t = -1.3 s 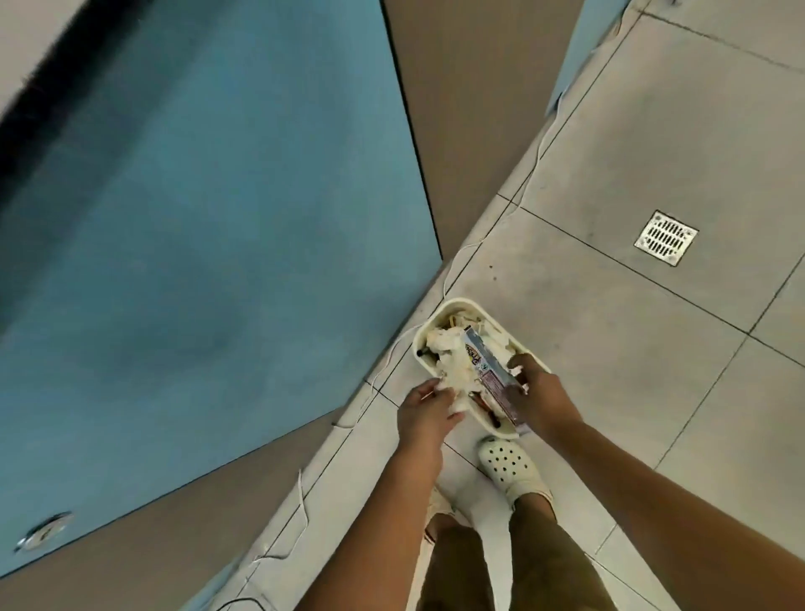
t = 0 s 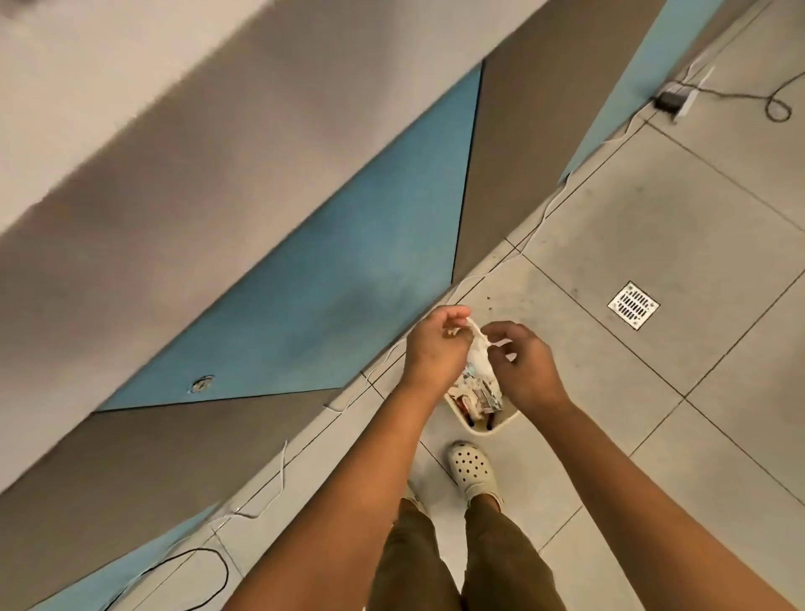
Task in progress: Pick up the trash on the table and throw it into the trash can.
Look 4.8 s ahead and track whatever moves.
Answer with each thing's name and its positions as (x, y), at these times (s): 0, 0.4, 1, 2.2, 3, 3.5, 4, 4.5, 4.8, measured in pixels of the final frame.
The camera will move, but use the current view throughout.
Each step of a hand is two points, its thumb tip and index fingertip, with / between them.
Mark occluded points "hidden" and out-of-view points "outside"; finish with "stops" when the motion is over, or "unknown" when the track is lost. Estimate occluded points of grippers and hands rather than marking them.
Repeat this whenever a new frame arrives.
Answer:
crumpled clear plastic wrap: hidden outside outside outside outside outside outside outside (374, 374)
black straw: hidden outside outside outside outside hidden hidden hidden (529, 313)
left hand: (463, 329)/(470, 309) (348, 232)/(341, 162) unknown
right hand: (495, 348)/(479, 330) (434, 241)/(390, 211) unknown

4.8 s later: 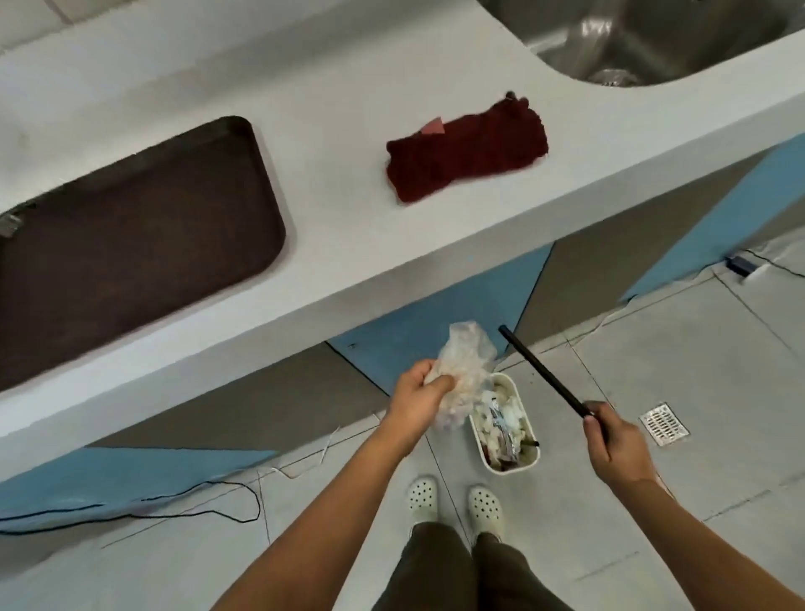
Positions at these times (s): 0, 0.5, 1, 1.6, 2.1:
crumpled clear plastic wrap: (463, 369) (488, 424) (491, 416) (504, 428) (503, 441)
black straw: (546, 373) (542, 464) (529, 457) (529, 453) (537, 456)
left hand: (449, 380)/(454, 373) (487, 424)/(488, 424) (491, 425)/(487, 420) (488, 430)/(499, 421) (490, 450)/(497, 439)
right hand: (590, 412)/(582, 411) (559, 483)/(554, 475) (540, 469)/(540, 462) (525, 460)/(535, 462) (527, 453)/(546, 452)

